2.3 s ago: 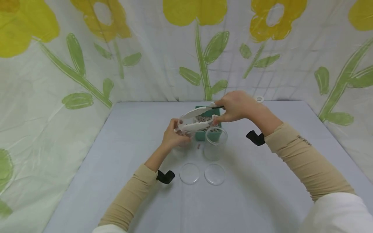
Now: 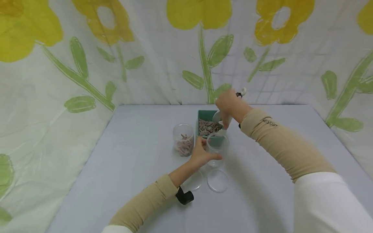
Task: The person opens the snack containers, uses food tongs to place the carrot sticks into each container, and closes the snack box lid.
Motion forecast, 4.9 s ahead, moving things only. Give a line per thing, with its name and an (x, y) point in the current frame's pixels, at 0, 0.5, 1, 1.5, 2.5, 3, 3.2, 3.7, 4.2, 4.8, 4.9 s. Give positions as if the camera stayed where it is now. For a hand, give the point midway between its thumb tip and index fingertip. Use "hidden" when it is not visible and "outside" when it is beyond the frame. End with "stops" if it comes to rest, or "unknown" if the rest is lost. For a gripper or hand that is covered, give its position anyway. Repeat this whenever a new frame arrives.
white-tipped metal food tongs: (227, 111) (226, 112) (227, 119) (228, 120) (243, 118) (245, 130) (246, 130) (242, 126) (233, 125) (234, 115) (238, 103)
clear plastic snack jar: (217, 150) (216, 149) (216, 149) (217, 149) (213, 143) (213, 143) (214, 144) (215, 146) (215, 146) (213, 148) (214, 149)
bunch of pinkish snack sticks: hidden hidden hidden (208, 126) (210, 115) (212, 129) (215, 134) (215, 136) (214, 138) (212, 149) (213, 150)
right hand: (222, 118) (220, 117) (224, 121) (225, 124) (243, 119) (245, 131) (246, 132) (246, 131) (230, 127) (234, 119) (237, 113)

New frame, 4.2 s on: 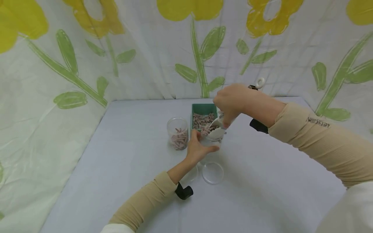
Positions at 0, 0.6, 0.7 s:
white-tipped metal food tongs: (226, 118) (226, 107) (231, 96)
bunch of pinkish snack sticks: (207, 131) (207, 143) (207, 144)
right hand: (223, 120) (226, 112) (229, 106)

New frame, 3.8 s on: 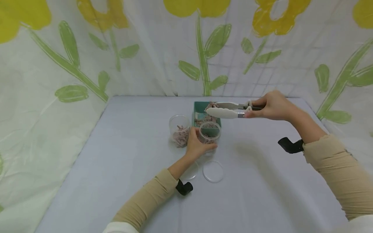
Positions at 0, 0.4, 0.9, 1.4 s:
white-tipped metal food tongs: (241, 111) (240, 123) (240, 105) (219, 107)
bunch of pinkish snack sticks: (210, 107) (209, 125) (209, 136) hidden
right hand: (244, 113) (241, 124) (239, 106) (218, 108)

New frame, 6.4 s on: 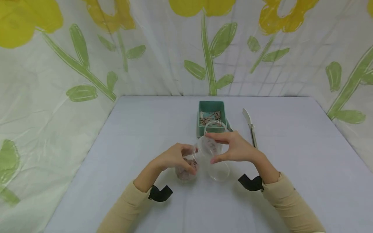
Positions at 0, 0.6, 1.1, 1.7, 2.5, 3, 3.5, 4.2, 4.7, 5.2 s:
clear plastic snack jar: (187, 164) (193, 188) (190, 171) (206, 170) (205, 162) (204, 159) (184, 140) (182, 137) stops
round clear plastic lid: (206, 150) (210, 171) (207, 157) (208, 153) (207, 146) (206, 148) (184, 131) (182, 129) stops
round clear plastic lid: (219, 171) (219, 171) (219, 171) (219, 171) (219, 171) (219, 171) (218, 170) (221, 169) (237, 153) (238, 143)
left hand: (195, 161) (194, 182) (198, 166) (203, 165) (204, 155) (203, 154) (183, 138) (182, 128) (210, 143) (214, 139)
right hand: (207, 149) (207, 170) (205, 155) (208, 150) (204, 141) (203, 144) (214, 164) (217, 167) (234, 149) (234, 138)

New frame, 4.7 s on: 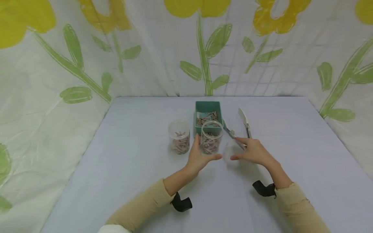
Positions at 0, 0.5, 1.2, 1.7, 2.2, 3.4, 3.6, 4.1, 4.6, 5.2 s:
clear plastic snack jar: (211, 137) (212, 137) (208, 158) (210, 181) (209, 164) (217, 159) (211, 148) (211, 154) (214, 155) (214, 138)
round clear plastic lid: (234, 152) (235, 142) (233, 145) (233, 167) (225, 154) (221, 142) (215, 135) (215, 138) (216, 141) (217, 129)
left hand: (207, 143) (211, 139) (219, 154) (219, 177) (217, 162) (216, 156) (213, 148) (211, 151) (215, 153) (213, 135)
right hand: (230, 148) (231, 138) (233, 142) (233, 165) (225, 150) (219, 137) (210, 134) (213, 134) (211, 139) (210, 127)

